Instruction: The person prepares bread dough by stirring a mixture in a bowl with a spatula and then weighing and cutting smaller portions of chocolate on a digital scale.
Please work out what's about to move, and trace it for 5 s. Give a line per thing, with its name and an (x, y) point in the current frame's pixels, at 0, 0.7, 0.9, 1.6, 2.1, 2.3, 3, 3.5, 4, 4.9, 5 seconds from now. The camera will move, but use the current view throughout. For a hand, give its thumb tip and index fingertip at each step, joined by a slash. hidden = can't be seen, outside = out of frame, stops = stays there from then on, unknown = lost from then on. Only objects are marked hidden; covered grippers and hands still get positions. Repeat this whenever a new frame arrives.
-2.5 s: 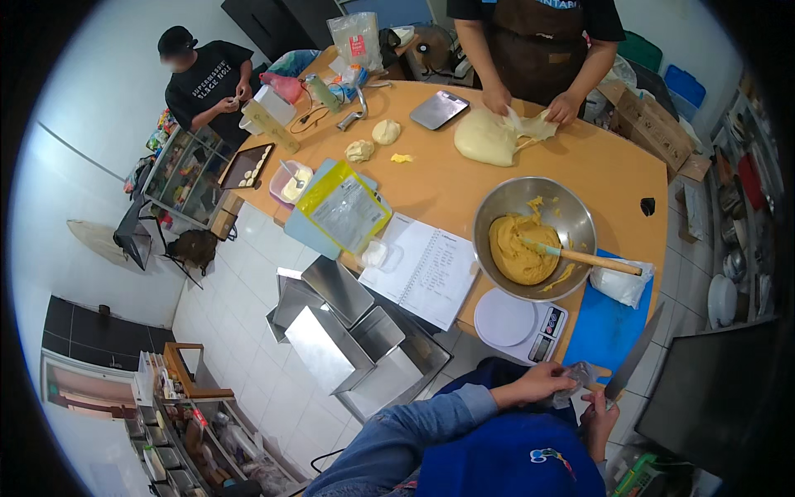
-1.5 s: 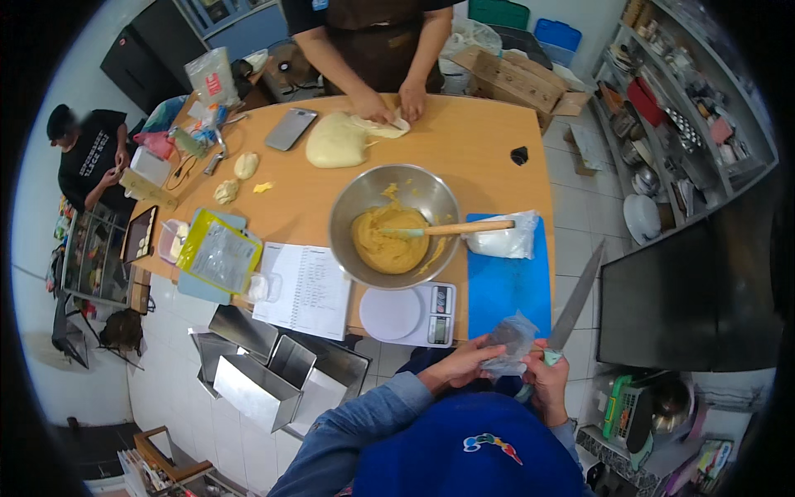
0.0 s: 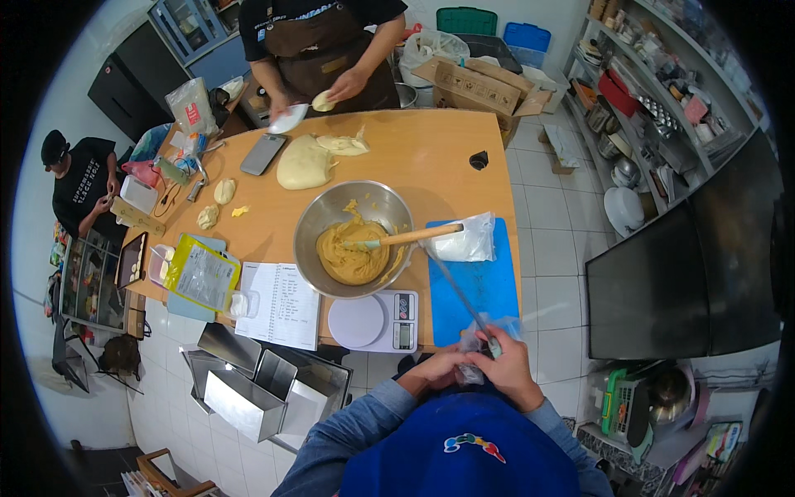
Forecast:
long knife with pale green handle: (463, 299) (502, 282) (510, 285) (516, 287) (520, 299) (520, 301) (520, 318) (515, 333) (501, 337) stops
clear plastic chocolate wrapper: (484, 348) (478, 327) (472, 314) (453, 299) (475, 295) (485, 296) (487, 292) (481, 294) stops
dark chocolate block: hidden (475, 347) (472, 329) (452, 311) (472, 304) stops
left hand: (475, 352)/(485, 343) (468, 352)/(476, 332) (457, 342)/(467, 324) (441, 328)/(459, 312) (460, 313)/(468, 302) (471, 308)/(471, 299) (467, 328)/(458, 292) (469, 334)/(450, 295) (449, 314)/(449, 301) (455, 306)/(452, 299) (456, 305)/(452, 299)
right hand: (472, 353)/(485, 325) (484, 346)/(495, 323) (488, 349)/(499, 326) (494, 341)/(503, 326) (505, 343)/(512, 330) (505, 344)/(512, 332) (508, 350)/(517, 342) (515, 364)/(524, 351) (514, 375)/(521, 366) (511, 376)/(521, 371) (512, 378)/(522, 373)

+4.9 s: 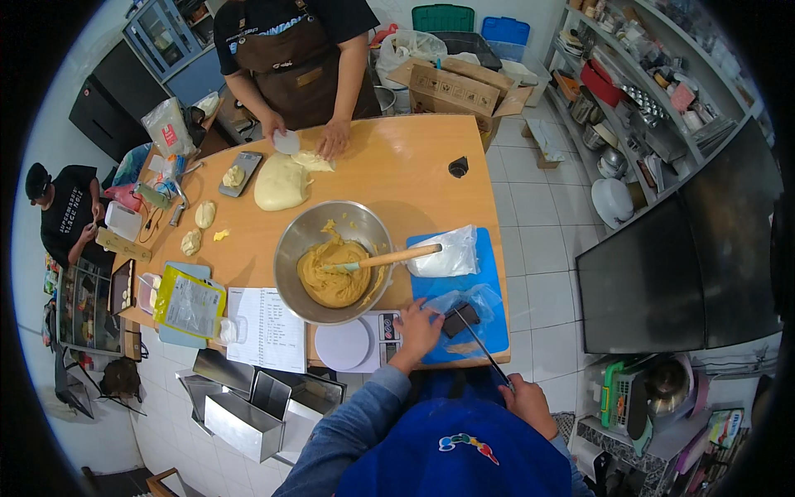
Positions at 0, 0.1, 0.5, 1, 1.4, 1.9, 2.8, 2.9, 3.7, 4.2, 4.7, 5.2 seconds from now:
long knife with pale green handle: (483, 348) (483, 349) (487, 349) (487, 348) (484, 349) (484, 348) (472, 335) (473, 335) (468, 336) stops
left hand: (441, 320)/(438, 313) (442, 318)/(438, 312) (442, 311)/(436, 307) (441, 313)/(437, 308) (435, 308)/(431, 304) (438, 315)/(433, 303) (515, 349)/(513, 338) (517, 350)/(513, 338) (515, 368)/(504, 355) (512, 370)/(501, 358) (507, 367)/(502, 356) (506, 359)/(507, 350)

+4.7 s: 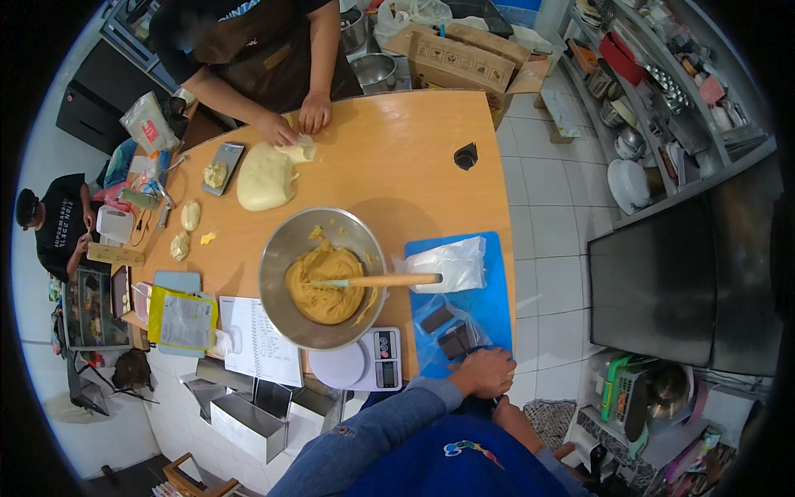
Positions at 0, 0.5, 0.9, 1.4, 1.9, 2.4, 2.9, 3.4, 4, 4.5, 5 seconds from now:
long knife with pale green handle: (467, 352) (468, 351) (480, 360) (486, 363) (483, 362) (484, 367) (487, 368) (488, 364) (497, 358) stops
oblong dark chocolate piece: (436, 319) (436, 319) (436, 319) (436, 319) (436, 319) (436, 319) (436, 319) (436, 319) (444, 312) (447, 309) (421, 337)
square dark chocolate piece: (451, 344) (451, 344) (453, 344) (384, 359) (337, 364) (337, 379) stops
left hand: (508, 383)/(505, 369) (508, 378)/(510, 369) (457, 355)/(450, 332) (394, 363)/(374, 350) (350, 361)/(327, 351) (442, 366)/(434, 349) (461, 368)/(456, 348) (451, 364)/(445, 345) (443, 327)/(438, 313) (440, 321)/(435, 309) (422, 352)/(409, 336)
right hand: (493, 414)/(503, 406) (494, 409)/(505, 404) (494, 404)/(505, 399) (500, 401)/(512, 396) (501, 404)/(513, 399) (502, 408)/(515, 404) (504, 411)/(517, 406) (502, 408)/(515, 404) (508, 399)/(521, 400) stops

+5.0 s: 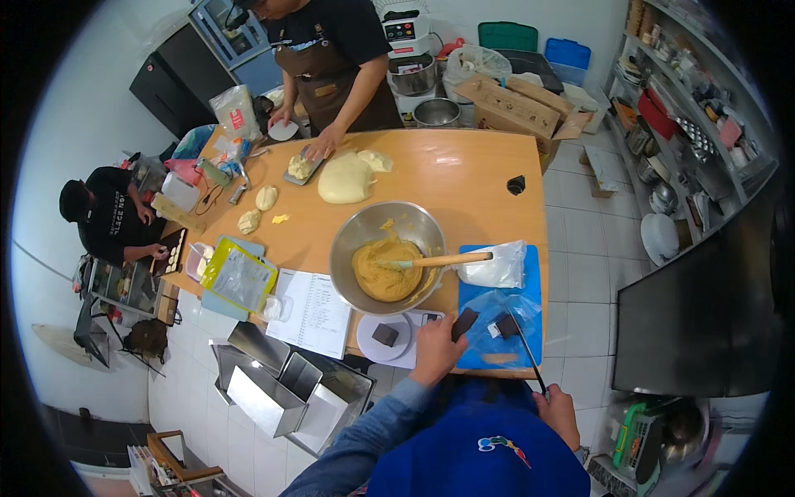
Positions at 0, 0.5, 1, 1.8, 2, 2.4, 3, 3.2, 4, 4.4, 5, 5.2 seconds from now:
long knife with pale green handle: (530, 353) (525, 353) (525, 354) (527, 355) (527, 352) (521, 357) (522, 356) (521, 357) (513, 346) (511, 348) (507, 354) (519, 369)
oblong dark chocolate piece: (463, 323) (382, 336) (381, 335) (382, 329) (379, 336) stops
left hand: (461, 339)/(453, 322) (385, 350)/(377, 339) (383, 347)/(374, 336) (395, 342)/(388, 333) (448, 336)/(443, 324) (493, 342)/(494, 329) (493, 342)/(496, 325) (492, 342)/(494, 325) (564, 366)/(555, 357) (559, 370)/(550, 361) (550, 372)/(548, 365) (528, 366)/(525, 361)

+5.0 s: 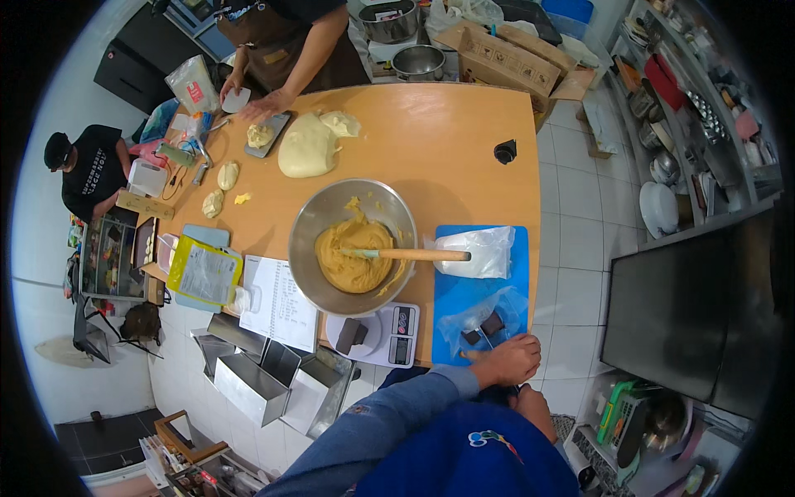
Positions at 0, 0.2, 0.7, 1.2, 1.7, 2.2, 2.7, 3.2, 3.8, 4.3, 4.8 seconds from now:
long knife with pale green handle: (491, 344) (503, 361) (502, 356) (507, 358) (504, 360) (506, 362) (505, 361) (512, 350) (511, 348) (511, 347) (501, 335)
small dark chocolate piece: (472, 337) (472, 337) (444, 337) (412, 337) (357, 327) stops
left hand: (535, 369)/(534, 360) (512, 364)/(509, 358) (479, 338)/(474, 324) (421, 348)/(406, 326) (362, 336)/(336, 320) (369, 338)/(345, 323) (372, 338)/(351, 323) (409, 337)/(397, 322) (472, 338)/(470, 308) (472, 336)/(470, 307) (544, 356)/(541, 348)

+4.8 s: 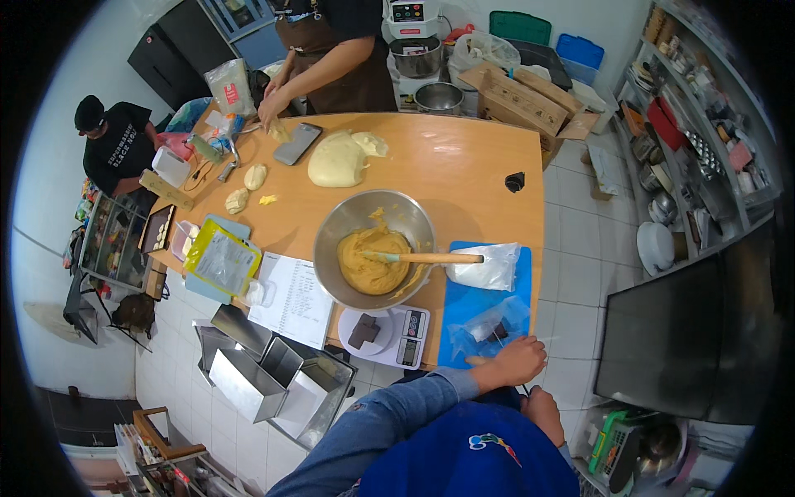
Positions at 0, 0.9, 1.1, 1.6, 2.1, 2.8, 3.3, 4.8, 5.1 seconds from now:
long knife with pale green handle: (502, 345) (498, 345) (499, 345) (498, 346) (498, 346) (497, 346) (509, 371) (503, 365) (502, 363)
left hand: (542, 365)/(539, 358) (537, 373)/(529, 362) (536, 373)/(528, 362) (535, 373)/(527, 363) (533, 374)/(528, 363) (532, 373)/(527, 363) (508, 367)/(505, 359) (489, 337)/(477, 339) (487, 336)/(477, 338)
right hand: (523, 400)/(532, 401) (521, 402)/(530, 402) (522, 402)/(530, 403) (520, 403)/(529, 404) (519, 403)/(527, 405) (519, 402)/(527, 405) (515, 399)/(525, 403) (507, 399)/(521, 402) (509, 399)/(522, 401)

